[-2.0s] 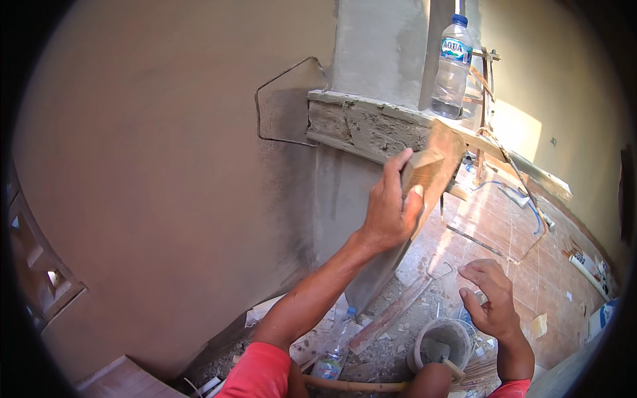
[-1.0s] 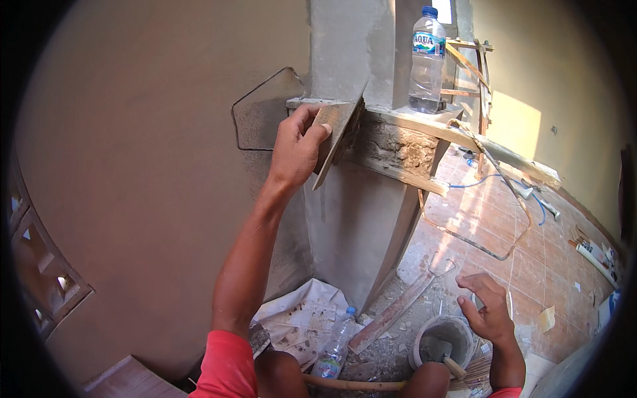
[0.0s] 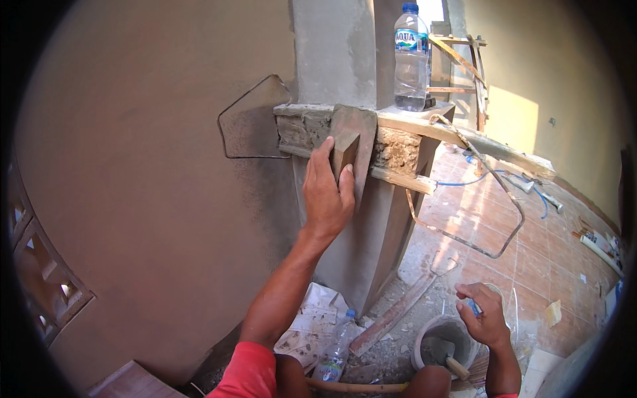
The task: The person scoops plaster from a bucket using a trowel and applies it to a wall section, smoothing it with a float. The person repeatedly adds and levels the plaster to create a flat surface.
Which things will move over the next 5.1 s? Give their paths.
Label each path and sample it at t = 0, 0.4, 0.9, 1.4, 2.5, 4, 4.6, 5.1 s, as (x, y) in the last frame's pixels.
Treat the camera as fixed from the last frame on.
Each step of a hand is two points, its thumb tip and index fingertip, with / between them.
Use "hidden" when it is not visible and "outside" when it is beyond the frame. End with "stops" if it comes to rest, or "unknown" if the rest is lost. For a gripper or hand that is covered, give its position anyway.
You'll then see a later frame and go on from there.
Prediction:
wooden plastering float: (351, 149) (386, 123) (297, 148) (360, 152) (355, 149) (349, 91) (279, 144) (338, 143)
left hand: (345, 167)/(329, 140) (378, 139)/(361, 107) (288, 150)/(279, 128) (350, 164)/(334, 136) (345, 159)/(330, 131) (338, 93)/(320, 68) (266, 144)/(269, 129) (331, 153)/(316, 129)
right hand: (462, 306)/(460, 289) (455, 303)/(454, 285) (453, 304)/(451, 286) (457, 308)/(455, 290) (449, 307)/(446, 291) (445, 309)/(443, 294) (446, 313)/(444, 297) (446, 314)/(444, 300)

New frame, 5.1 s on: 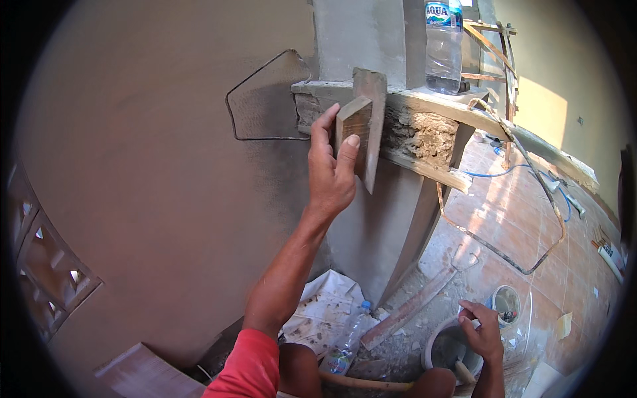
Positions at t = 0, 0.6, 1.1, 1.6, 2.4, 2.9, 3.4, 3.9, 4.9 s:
wooden plastering float: (363, 125) (314, 116) (417, 171) (382, 145) (418, 36) (337, 128) (454, 190) (302, 123) (285, 87)
left hand: (354, 136)/(338, 109) (306, 115)/(296, 98) (394, 179)/(380, 134) (364, 140)/(356, 103) (408, 10)/outside (329, 129)/(312, 105) (426, 199)/(413, 152) (291, 122)/(286, 106) (271, 68)/(282, 71)
right hand: (463, 320)/(464, 304) (464, 323)/(464, 305) (468, 322)/(469, 306) (470, 328)/(472, 311) (473, 330)/(474, 315) (469, 332)/(470, 316) (467, 332)/(468, 317) (463, 330)/(464, 314) (461, 330)/(462, 315)

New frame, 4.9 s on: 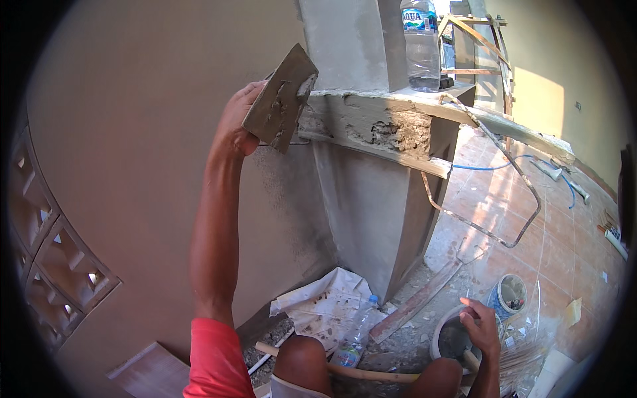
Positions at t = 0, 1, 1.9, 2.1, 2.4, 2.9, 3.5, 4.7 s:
wooden plastering float: (282, 99) (365, 127) (351, 153) (363, 146) (388, 133) (409, 38) (367, 132) (449, 174)
left hand: (269, 83)/(278, 85) (338, 121)/(363, 111) (345, 149)/(333, 128) (357, 149)/(342, 126) (384, 138)/(363, 118) outside (361, 137)/(347, 117) (424, 179)/(411, 143)

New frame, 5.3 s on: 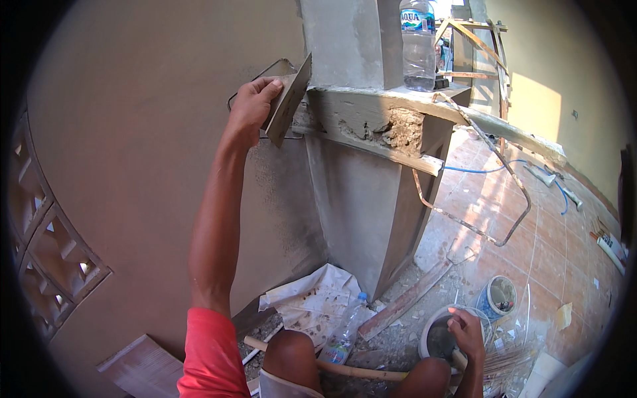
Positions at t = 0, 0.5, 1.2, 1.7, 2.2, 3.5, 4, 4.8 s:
wooden plastering float: (288, 100) (339, 113) (307, 245) (299, 276) (369, 310) (422, 302) (475, 265) (497, 279)
metal trowel with wooden handle: (455, 353) (455, 353) (455, 353) (455, 353) (451, 346) (491, 327) (479, 350) (466, 344)
left hand: (279, 81)/(285, 86) (328, 82)/(339, 89) (291, 237)/(311, 229) (285, 276)/(294, 269) (361, 298)/(371, 294) (415, 296)/(425, 290) (466, 252)/(480, 250) (484, 271)/(488, 267)
right hand: (452, 324)/(452, 312) (453, 324)/(453, 312) (459, 329)/(458, 317) (485, 344)/(487, 341) (452, 358)/(454, 354) (478, 357)/(483, 347) (472, 370)/(481, 359) (465, 355)/(476, 345)

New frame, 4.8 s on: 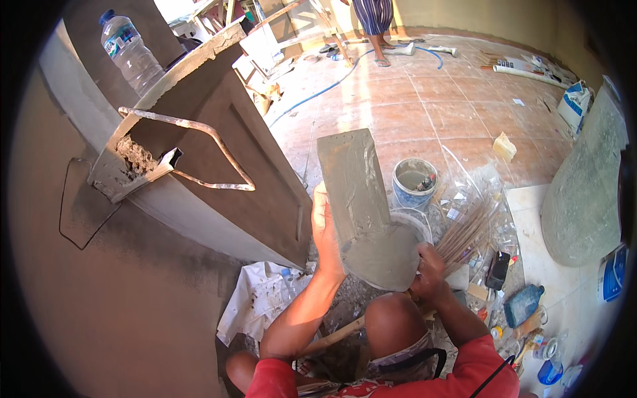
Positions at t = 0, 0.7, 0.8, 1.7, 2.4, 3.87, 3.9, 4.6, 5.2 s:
wooden plastering float: (353, 189) (359, 272) (347, 273) (329, 290) (325, 296) (309, 314) (310, 314) (317, 304) (351, 254)
metal trowel with wooden handle: (391, 260) (423, 203) (452, 213) (161, 184) (200, 225) (410, 247) (411, 249) (397, 251) (397, 253)
left hand: (326, 196)/(337, 184) (344, 259)/(353, 224) (341, 263)/(350, 229) (328, 282)/(326, 272) (325, 288)/(322, 287) (313, 301)/(312, 303) (312, 301)/(312, 304) (319, 289)/(319, 293) (336, 250)/(344, 247)
right hand: (404, 268)/(405, 253) (421, 209)/(427, 190) (441, 208)/(444, 190) (193, 205)/(196, 194) (235, 248)/(238, 239) (432, 251)/(434, 248) (430, 253)/(432, 251) (413, 253)/(413, 252) (410, 256)/(413, 257)

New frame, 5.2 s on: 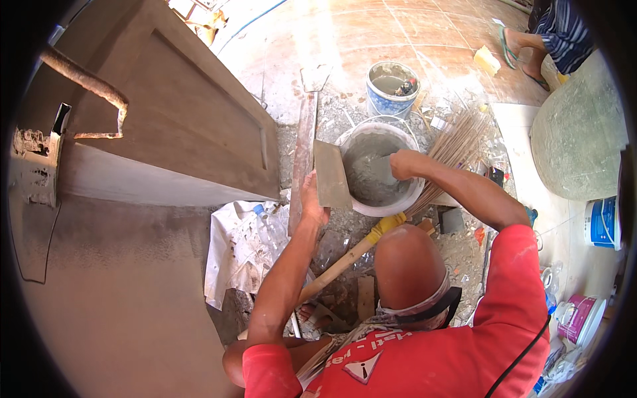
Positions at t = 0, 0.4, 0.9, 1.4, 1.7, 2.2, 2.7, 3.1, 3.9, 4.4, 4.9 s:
wooden plastering float: (331, 175) (326, 176) (326, 175) (350, 167) (374, 163) (375, 165) (367, 151) (205, 247) (54, 210) (47, 195) (43, 189)
metal trowel with wooden handle: (384, 169) (378, 168) (382, 177) (410, 144) (403, 148) (414, 166) (394, 166) (382, 165) (378, 172) (388, 171) (389, 168)
left hand: (313, 172)/(321, 168) (313, 178)/(323, 169) (314, 176)/(322, 168) (340, 168)/(349, 163) (364, 159)/(376, 156) (368, 158)/(380, 144) (365, 175)/(366, 152) (210, 277)/(200, 245) (49, 232)/(51, 214) (41, 203)/(42, 211) (42, 189)/(35, 205)
right hand: (399, 172)/(402, 172) (393, 177)/(395, 178) (400, 178)/(405, 176) (432, 180)/(430, 169) (409, 180)/(416, 165) (408, 186)/(416, 169) (417, 169)/(415, 160) (398, 170)/(392, 162) (390, 183)/(385, 172) (388, 188)/(383, 176) (379, 189)/(372, 178)

